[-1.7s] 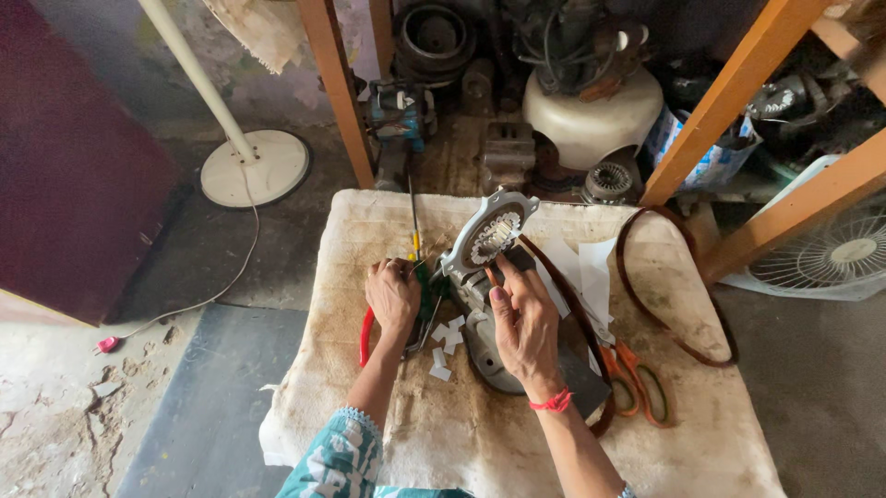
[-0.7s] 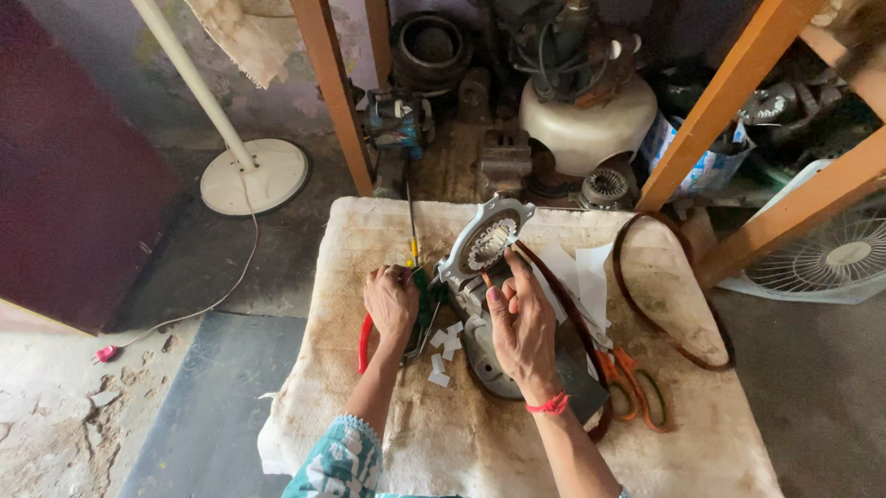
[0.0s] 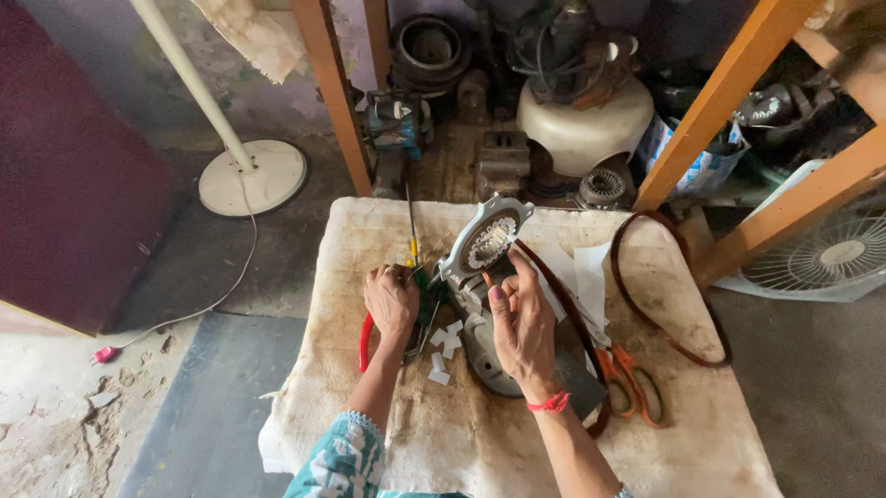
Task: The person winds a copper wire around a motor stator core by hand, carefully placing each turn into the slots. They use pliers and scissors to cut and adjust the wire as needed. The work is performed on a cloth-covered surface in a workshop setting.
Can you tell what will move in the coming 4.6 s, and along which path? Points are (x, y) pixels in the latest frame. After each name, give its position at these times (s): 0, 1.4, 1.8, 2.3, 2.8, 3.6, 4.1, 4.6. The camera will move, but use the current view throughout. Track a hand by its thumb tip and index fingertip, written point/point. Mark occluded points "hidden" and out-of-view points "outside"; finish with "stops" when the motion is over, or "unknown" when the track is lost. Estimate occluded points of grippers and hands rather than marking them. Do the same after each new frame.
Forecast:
copper wire coil: (570, 310) (570, 310) (570, 310) (566, 300) (564, 300) (533, 360) (533, 355) (564, 296)
left hand: (408, 272)/(406, 272) (420, 210)/(421, 203) (398, 209)/(448, 213) (471, 233)/(483, 217) (480, 226)/(484, 222) (478, 232)/(483, 223) (480, 231)/(489, 210) (483, 225)/(485, 218)
right hand: (496, 285)/(513, 254) (510, 243)/(500, 199) (505, 239)/(503, 201) (509, 241)/(502, 204) (507, 240)/(505, 205) (503, 236)/(506, 204) (527, 275)/(554, 230) (552, 299)/(568, 274)

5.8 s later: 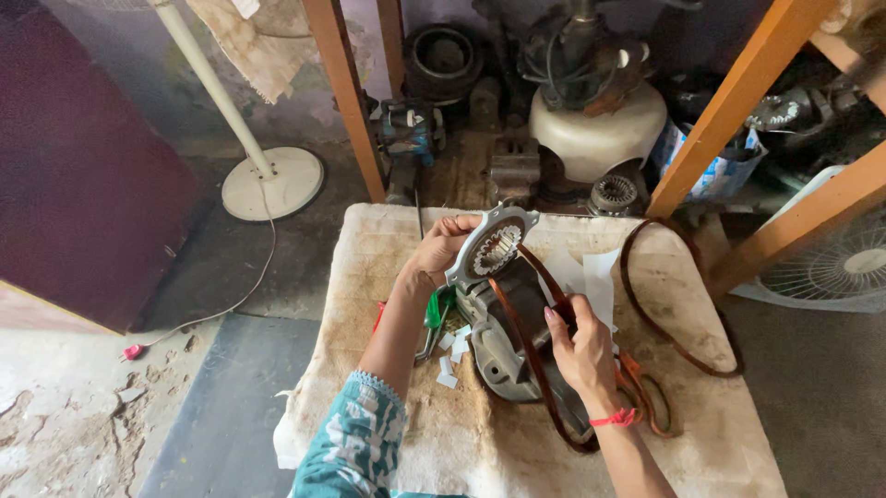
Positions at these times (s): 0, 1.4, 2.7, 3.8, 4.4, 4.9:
copper wire coil: (559, 302) (561, 305) (575, 357) (607, 280) (549, 212) (515, 252)
left hand: (479, 241)/(488, 227) (487, 226)/(492, 233) (546, 314)/(553, 288) (537, 296)/(533, 307) (500, 289)/(507, 300) (490, 290)/(501, 300)
right hand: (548, 309)/(561, 301) (548, 311)/(561, 310) (598, 399)/(584, 396) (576, 383)/(604, 332) (546, 278)/(552, 264) (534, 250)/(529, 227)

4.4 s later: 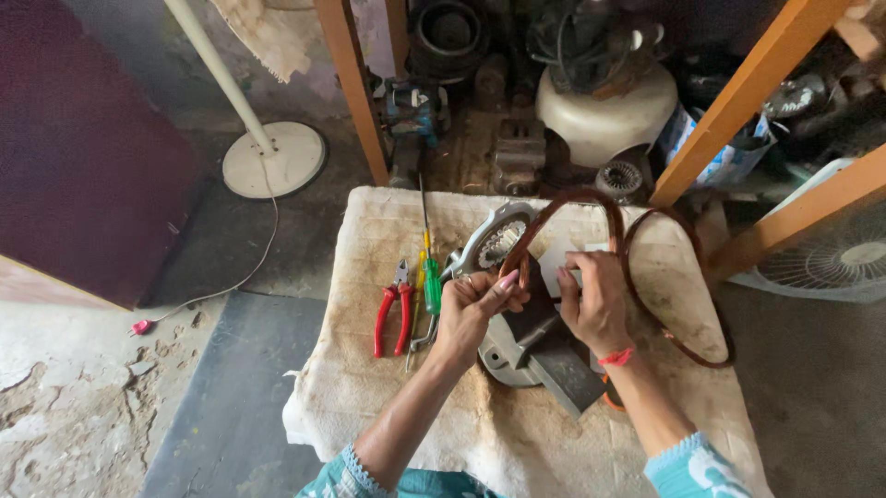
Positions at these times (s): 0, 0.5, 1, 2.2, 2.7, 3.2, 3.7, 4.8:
copper wire coil: (568, 201) (533, 241) (525, 264) (523, 267) (540, 250) (529, 250) (525, 256) (558, 248)
left hand: (514, 278)/(520, 288) (504, 279)/(514, 288) (505, 271)/(519, 284) (507, 253)/(521, 267) (503, 263)/(518, 273) (513, 256)/(528, 272) (504, 246)/(520, 262) (505, 246)/(519, 263)
right hand: (561, 267)/(568, 253) (551, 240)/(546, 217) (534, 240)/(545, 252) (531, 242)/(531, 237) (570, 257)/(560, 244) (541, 252)/(534, 239) (532, 238)/(526, 235) (516, 284)/(511, 287)

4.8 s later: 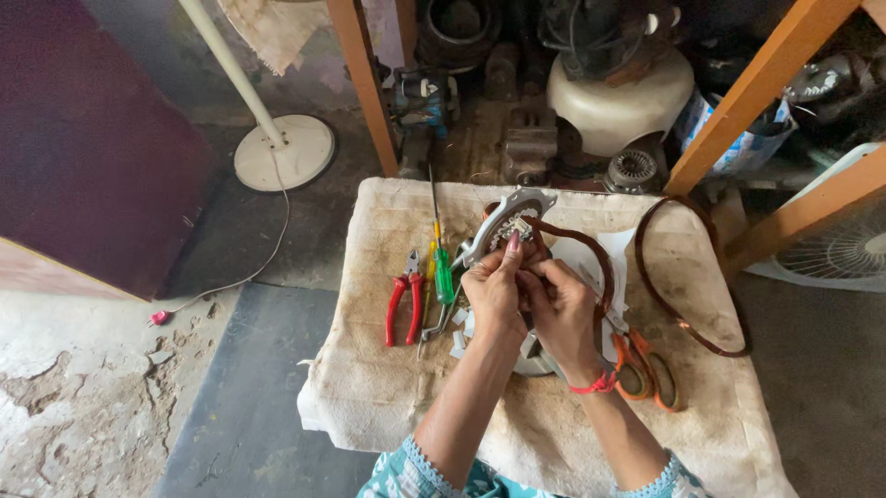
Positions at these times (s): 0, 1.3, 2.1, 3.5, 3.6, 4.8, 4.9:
left hand: (513, 236)/(527, 254) (511, 236)/(528, 246) (470, 215)/(481, 213) (489, 226)/(496, 211) (492, 226)/(498, 212) (497, 219)/(501, 218) (497, 223)/(501, 219)
right hand: (525, 275)/(519, 277) (530, 266)/(519, 274) (522, 258)/(517, 268) (515, 260)/(511, 266) (516, 259)/(511, 267) (509, 252)/(504, 246) (511, 255)/(509, 247)

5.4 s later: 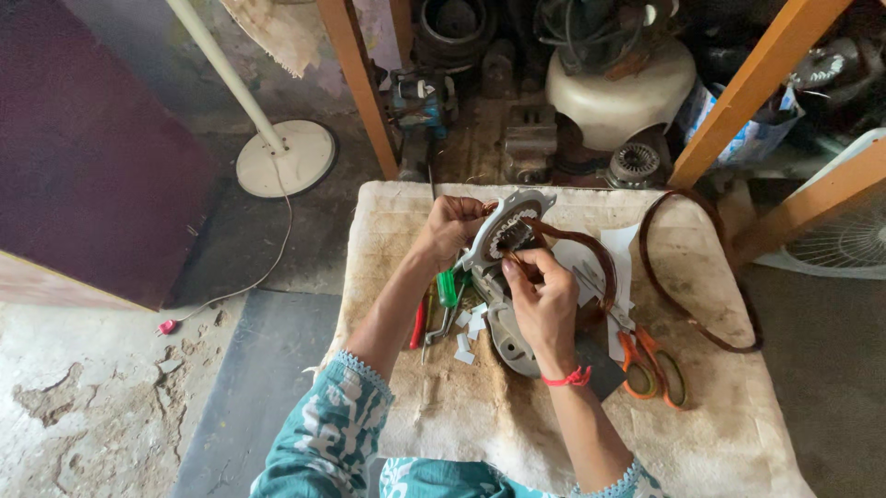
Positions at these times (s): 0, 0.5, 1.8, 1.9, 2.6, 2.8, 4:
left hand: (494, 217)/(490, 224) (492, 227)/(487, 224) (489, 216)/(491, 208) (491, 215)/(489, 213) (490, 225)/(489, 215) (486, 229)/(485, 217) (489, 235)/(497, 209)

